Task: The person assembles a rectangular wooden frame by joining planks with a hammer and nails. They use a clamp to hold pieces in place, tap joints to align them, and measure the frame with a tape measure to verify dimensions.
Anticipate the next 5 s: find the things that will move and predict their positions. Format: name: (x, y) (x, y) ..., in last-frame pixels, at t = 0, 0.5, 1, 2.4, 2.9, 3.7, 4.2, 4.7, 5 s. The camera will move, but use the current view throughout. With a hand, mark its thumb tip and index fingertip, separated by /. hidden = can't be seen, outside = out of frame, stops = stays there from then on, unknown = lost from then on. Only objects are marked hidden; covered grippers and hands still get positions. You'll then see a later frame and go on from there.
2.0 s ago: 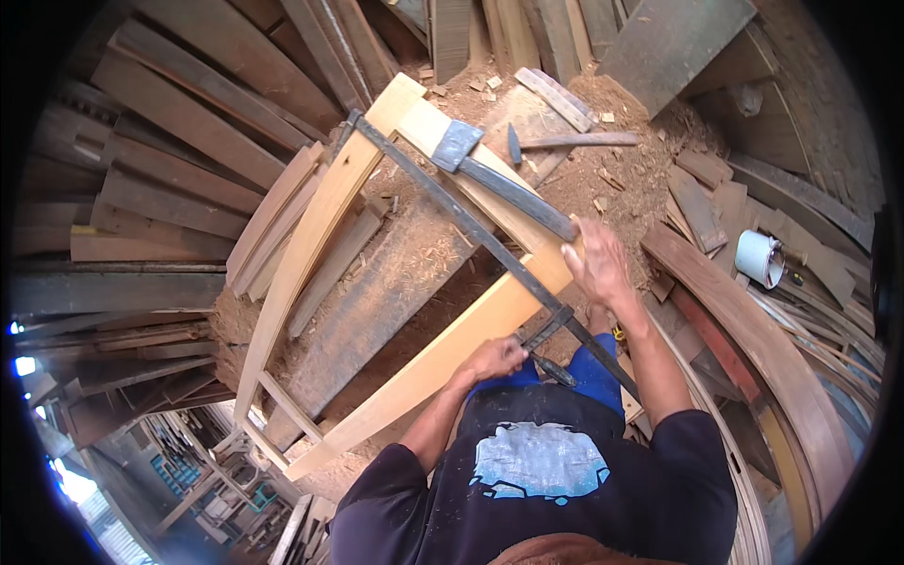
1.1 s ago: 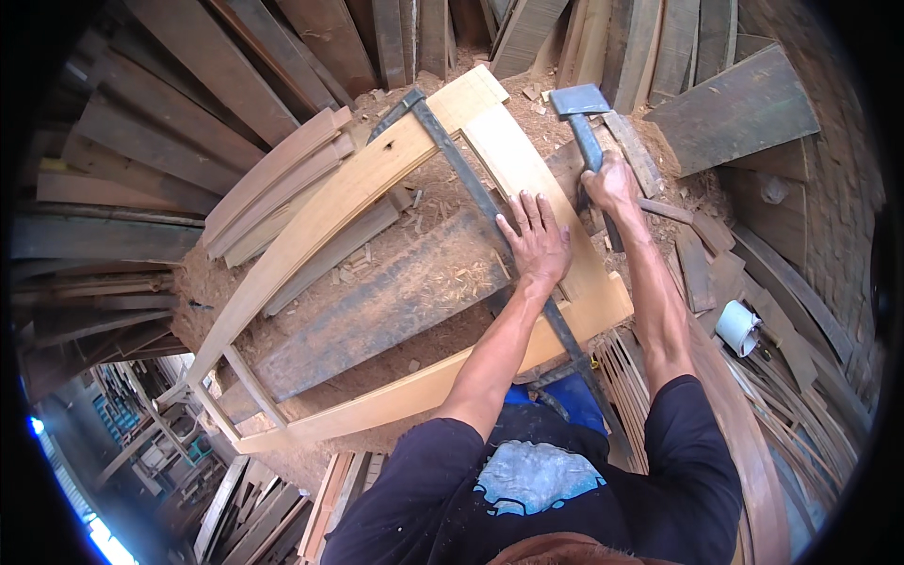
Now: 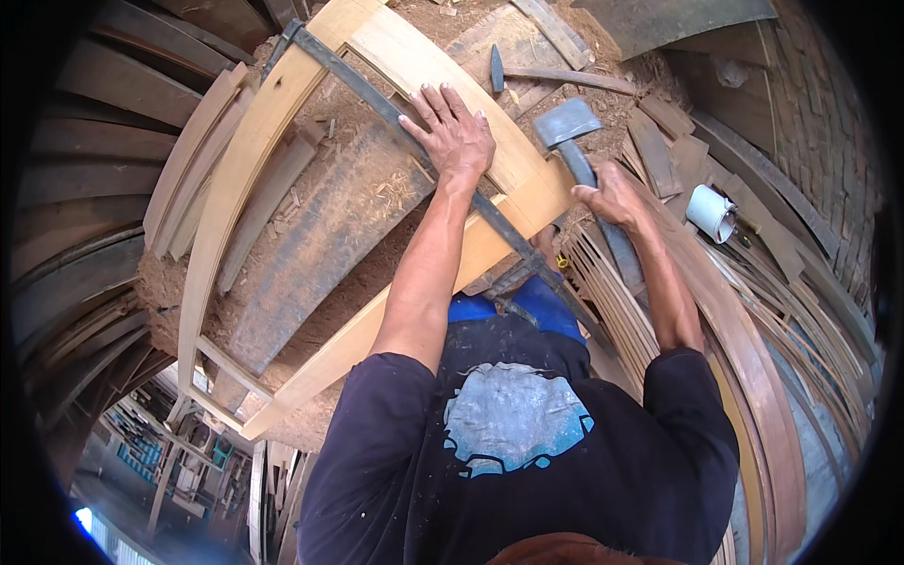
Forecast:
hatchet with dark handle: (585, 177) (586, 174) (501, 68) (514, 93) (491, 65) (456, 57) (497, 46) (499, 52) (462, 64)
long metal bar clamp: (473, 198) (473, 198) (473, 198) (473, 198) (423, 149) (417, 141) (417, 134) stops
rectangular light wooden frame: (360, 219) (360, 219) (360, 219) (360, 219) (346, 198) (334, 205) stops
left hand: (480, 115)/(441, 87) (479, 117)/(441, 90) (489, 115)/(451, 88) (376, 73)/(356, 99) (363, 54)/(366, 38) (366, 60)/(365, 47) (366, 55)/(367, 39) stops
right hand: (581, 188)/(582, 168) (588, 197)/(586, 160) (489, 79)/(489, 71) (503, 107)/(501, 92) (478, 81)/(480, 53) (439, 69)/(439, 37) (466, 54)/(467, 42) (475, 63)/(474, 28) (464, 79)/(441, 40)

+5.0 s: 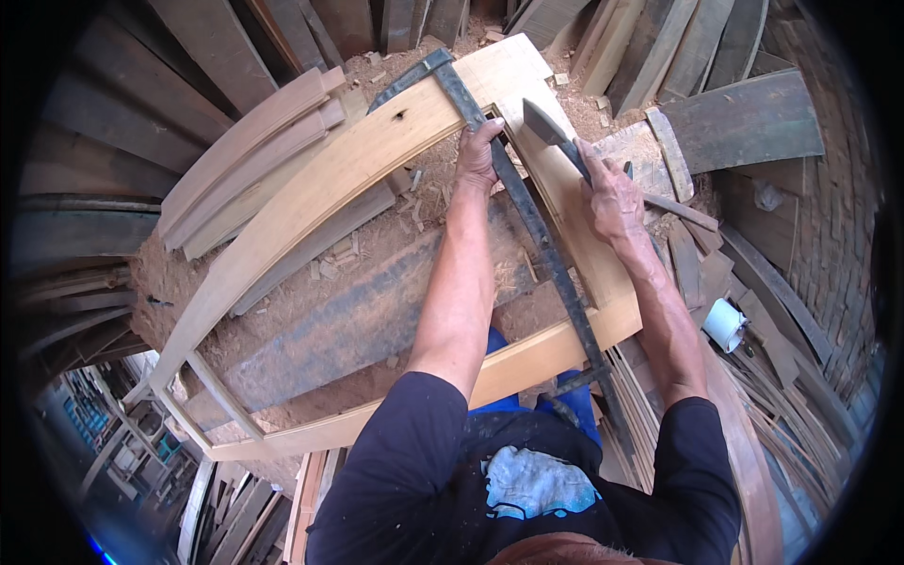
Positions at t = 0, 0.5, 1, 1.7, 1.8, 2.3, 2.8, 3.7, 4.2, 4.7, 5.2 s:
hatchet with dark handle: (579, 162) (615, 163) (610, 156) (615, 185) (599, 205) (591, 244) (637, 149) stops
small hammer with wooden handle: (674, 208) (674, 208) (674, 208) (674, 208) (674, 208) (674, 208) (664, 206) (640, 212) (633, 170) (592, 142) (588, 138)
rectangular light wooden frame: (410, 264) (409, 261) (406, 260) (412, 253) (412, 256) (407, 264) (407, 264) (426, 256) (420, 254) stops
left hand: (499, 122)/(499, 103) (497, 125)/(496, 105) (496, 124)/(496, 106) (490, 121)/(489, 106) (487, 119)/(486, 107) (482, 138)/(447, 128) (502, 115)/(456, 57) (504, 96)/(478, 46) stops
right hand: (590, 184)/(583, 139) (605, 174)/(597, 144) (603, 168)/(595, 143) (604, 201)/(600, 165) (588, 222)/(588, 188) (586, 263)/(600, 234) (669, 218)/(680, 193) (652, 241)/(659, 221) (617, 218)/(624, 192) (584, 196)/(599, 154) (601, 187)/(598, 153)

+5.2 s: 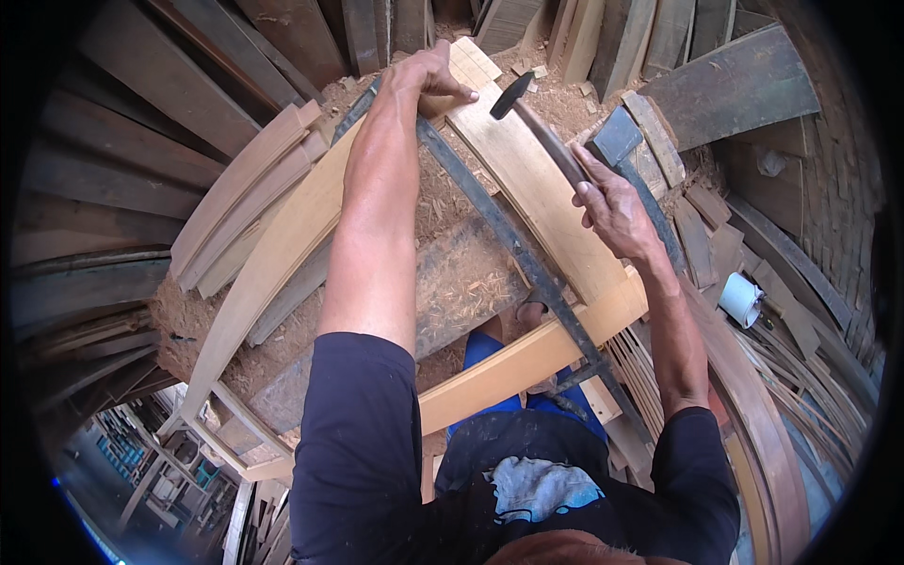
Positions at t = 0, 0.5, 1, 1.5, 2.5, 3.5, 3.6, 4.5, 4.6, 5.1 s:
small hammer with wooden handle: (551, 144) (573, 114) (565, 140) (584, 134) (582, 126) (574, 149) (586, 170) (570, 233) stops
long metal bar clamp: (517, 247) (517, 247) (517, 247) (517, 247) (517, 247) (517, 247) (517, 247) (517, 247) (517, 247) (529, 287)
rectangular light wooden frame: (417, 268) (415, 264) (419, 278) (424, 281) (425, 279) (421, 278) (418, 276) (416, 280) (409, 297) (407, 302)
left hand: (474, 104)/(441, 55) (471, 103)/(436, 61) (478, 93)/(459, 93) (476, 67)/(469, 76) (476, 70)/(466, 77) (465, 95)/(449, 88) (472, 94)/(456, 85) (472, 94)/(450, 69) (465, 96)/(440, 68) (477, 86)/(448, 46)
right hand: (582, 187)/(578, 150) (597, 153)/(591, 120) (585, 163)/(577, 140) (601, 154)/(599, 130) (596, 153)/(595, 128) (594, 181)/(593, 152) (603, 214)/(596, 187) (554, 409)/(564, 400) (557, 411)/(565, 403) (552, 422)/(557, 411)

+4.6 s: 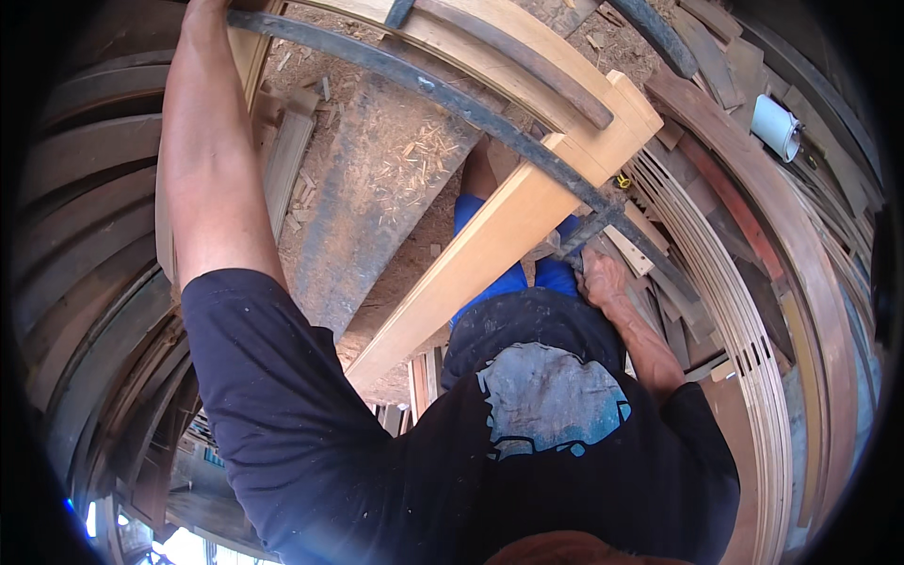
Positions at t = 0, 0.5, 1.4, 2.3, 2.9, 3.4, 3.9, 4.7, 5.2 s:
small hammer with wooden handle: (501, 49) (501, 49) (501, 49) (501, 49) (501, 49) (501, 49) (474, 19) outside outside
long metal bar clamp: (487, 120) (478, 132) (458, 61) (455, 78) (425, 115) (435, 84) (435, 84) (425, 60) (419, 58)
rectangular light wooden frame: (374, 184) (374, 190) (335, 188) (338, 182) (338, 182) (338, 182) (338, 182) (317, 170) (307, 166)
left hand: outside outside (523, 199)/(505, 170) (577, 235)/(585, 222) (547, 240)/(550, 233) (544, 254)/(552, 264) (274, 41)/(317, 8) (291, 10)/outside (297, 10)/outside
right hand: (579, 272)/(587, 261) (577, 286)/(580, 271) (578, 266)/(588, 246) (579, 269)/(581, 244) (565, 286)/(557, 262) (611, 267)/(596, 241) (534, 73)/(529, 11) outside outside

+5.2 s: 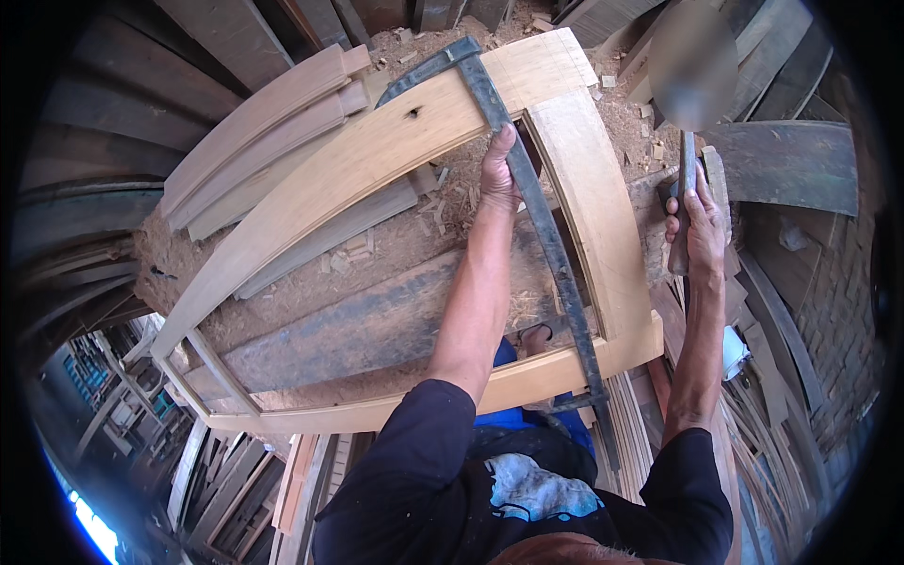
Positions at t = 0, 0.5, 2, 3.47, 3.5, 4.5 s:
small hammer with wooden handle: (686, 172) (667, 172) (675, 245) (619, 469) (619, 476) (506, 499)
long metal bar clamp: (545, 230) (546, 233) (558, 281) (603, 353) stops
rectangular light wooden frame: (410, 254) (414, 257) (445, 287) (540, 515) stops
left hand: (506, 126)/(526, 117) (508, 125)/(527, 117) (490, 117)/(504, 106) (582, 304)/(558, 288) (582, 306)/(558, 288) (539, 439)/(555, 425)
right hand: (688, 188)/(691, 163) (670, 201)/(673, 172) (667, 293)/(677, 262) (592, 483)/(590, 476) (585, 489)/(583, 482) (481, 497)/(483, 492)

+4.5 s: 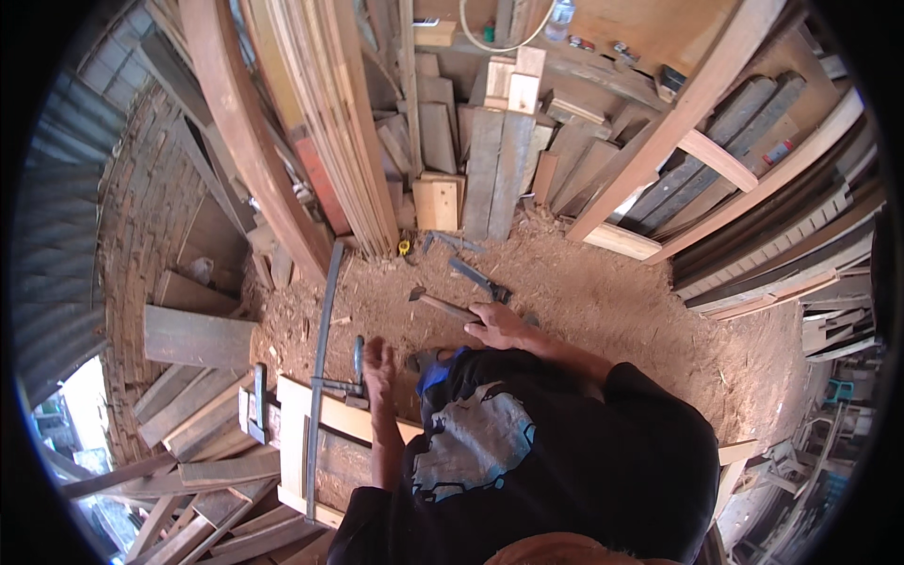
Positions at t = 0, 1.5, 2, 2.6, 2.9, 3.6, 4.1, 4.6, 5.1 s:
small hammer with wooden handle: (445, 307) hidden hidden hidden (488, 279) (435, 287) (391, 384) (404, 460) (402, 459)
left hand: (387, 344)/(376, 337) (483, 329)/(472, 326) (515, 283)/(504, 284) (500, 290)/(494, 297) (502, 284)/(497, 273) (403, 246)/(408, 242) (353, 376)/(360, 374) (379, 460)/(382, 460) (391, 461)/(393, 462)
right hand: (468, 329)/(474, 318) (638, 112)/(639, 114) (635, 102)/(635, 94) (640, 106)/(642, 103) (627, 107)/(628, 109) (406, 246)/(413, 243) (357, 353)/(365, 349) (316, 369)/(320, 372) (294, 391)/(299, 389)

